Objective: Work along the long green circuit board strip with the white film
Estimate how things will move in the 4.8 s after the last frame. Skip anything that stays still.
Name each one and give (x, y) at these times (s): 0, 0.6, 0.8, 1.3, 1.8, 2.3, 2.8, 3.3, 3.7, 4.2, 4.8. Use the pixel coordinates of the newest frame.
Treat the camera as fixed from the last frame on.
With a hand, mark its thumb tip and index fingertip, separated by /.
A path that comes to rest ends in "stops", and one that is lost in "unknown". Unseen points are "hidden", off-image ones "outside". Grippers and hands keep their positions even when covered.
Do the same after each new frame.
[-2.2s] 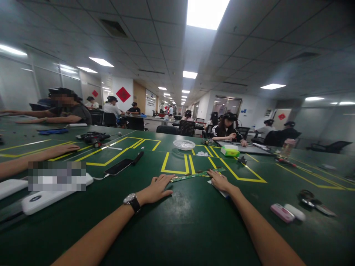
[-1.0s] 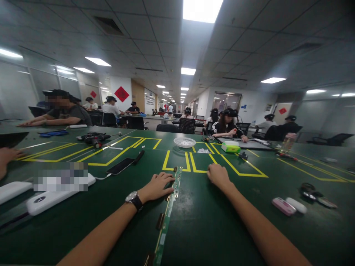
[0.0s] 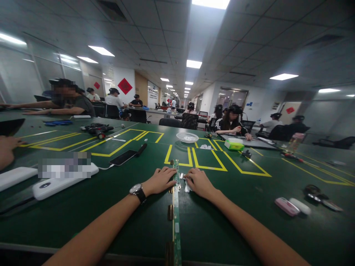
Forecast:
long green circuit board strip: (176, 205) (176, 205) (176, 204) (174, 203) (173, 204) (174, 199) (188, 179) (194, 179) (188, 191) (174, 201) (175, 207)
white flat ribbon film: (187, 187) (188, 188) (188, 187) (188, 187) (189, 186) (189, 189) (215, 182) (216, 183) (213, 182) (208, 181) (190, 187)
right hand: (187, 179)/(184, 179) (188, 180)/(185, 179) (188, 181)/(184, 180) (187, 181)/(182, 179) (188, 180)/(181, 178) (187, 181)/(176, 176) (213, 170)/(207, 169) (212, 170)/(206, 166) (203, 175)/(195, 172) (206, 171)/(205, 171) (188, 180)/(186, 179)

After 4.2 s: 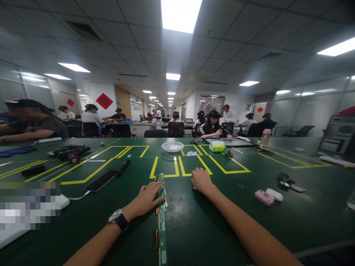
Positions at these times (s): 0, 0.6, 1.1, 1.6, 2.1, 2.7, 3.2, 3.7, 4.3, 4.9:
long green circuit board strip: (162, 217) (163, 223) (163, 224) (163, 224) (162, 224) (160, 217) (178, 186) (179, 183) (160, 218) (162, 222)
white flat ribbon film: (195, 188) (176, 198) (175, 201) (174, 202) (174, 202) (176, 204) (198, 183) (199, 183) (204, 188) (205, 190)
right hand: (192, 178)/(191, 178) (175, 190)/(173, 190) (173, 193)/(169, 193) (173, 193)/(167, 193) (175, 194)/(163, 194) (173, 195)/(162, 193) (197, 177)/(192, 175) (200, 178)/(192, 172) (177, 190)/(169, 189) (180, 187)/(179, 188)

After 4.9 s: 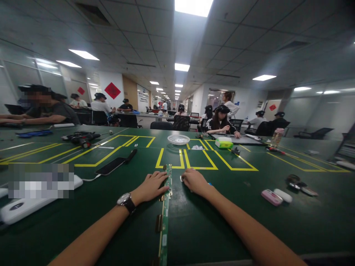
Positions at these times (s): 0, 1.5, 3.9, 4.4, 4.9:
white flat ribbon film: (210, 185) (183, 192) (185, 188) stops
right hand: (185, 179)/(183, 180) (174, 184)/(173, 180) unknown

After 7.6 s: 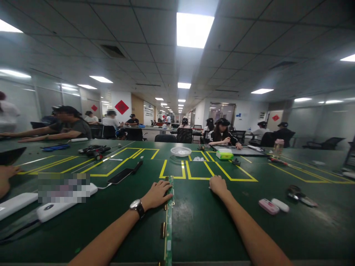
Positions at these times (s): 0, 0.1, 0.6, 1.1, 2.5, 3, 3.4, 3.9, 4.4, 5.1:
long green circuit board strip: (169, 217) (169, 217) (170, 219) (170, 219) (172, 212) (193, 182) (191, 183) (188, 184) (172, 213) (177, 215)
white flat ribbon film: (210, 188) (201, 184) (181, 198) (179, 200) (187, 202) (209, 187) (218, 190) (230, 194) (227, 194) (189, 197)
left hand: (173, 194)/(174, 186) (172, 195)/(173, 185) (171, 194)/(172, 184) (171, 194)/(172, 185) (174, 193)/(176, 181) (173, 192)/(174, 180) (172, 193)/(175, 182) (172, 191)/(175, 182) (174, 199)/(177, 191) (176, 201)/(175, 193)
right hand: (209, 180)/(210, 183) (201, 182)/(202, 185) (180, 192)/(174, 191) (178, 193)/(172, 191) (187, 192)/(177, 189) (212, 181)/(210, 180) unknown

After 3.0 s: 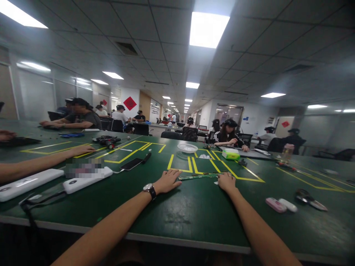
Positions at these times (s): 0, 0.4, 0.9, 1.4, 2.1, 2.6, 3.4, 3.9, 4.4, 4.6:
long green circuit board strip: (201, 176) (200, 175) (196, 177) (181, 201) (185, 203) stops
white flat ribbon film: (216, 183) (225, 186) (237, 190) (234, 189) (197, 189) stops
left hand: (182, 182)/(184, 171) (181, 183)/(184, 173) (182, 181)/(184, 173) (184, 188)/(186, 182) (185, 190)/(184, 184) (185, 190)/(186, 181) (185, 189)/(186, 180) (184, 189)/(187, 180) (186, 189)/(187, 180) (186, 188)/(186, 177)

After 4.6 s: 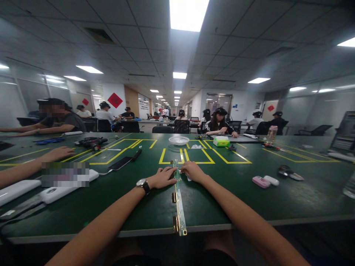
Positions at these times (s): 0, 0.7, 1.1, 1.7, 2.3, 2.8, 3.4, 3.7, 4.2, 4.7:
long green circuit board strip: (179, 194) (176, 181) (175, 183) (174, 183) (182, 189) (182, 190) (182, 189) (182, 190) (182, 190) (180, 193)
left hand: (177, 179)/(178, 168) (175, 172)/(177, 165) (176, 175)/(179, 167) (177, 177)/(180, 170) (179, 182)/(182, 179) (179, 183)/(184, 176) (179, 181)/(184, 174) (179, 181)/(183, 176) (179, 181)/(183, 176) (179, 178)/(178, 177)
right hand: (182, 170)/(178, 171) (190, 168)/(186, 167) (193, 168)/(187, 167) (193, 169)/(184, 165) (190, 169)/(185, 166) (190, 170)/(185, 166) (192, 170)/(181, 169) (190, 170)/(184, 167) (190, 170)/(189, 171) (185, 172)/(183, 171)

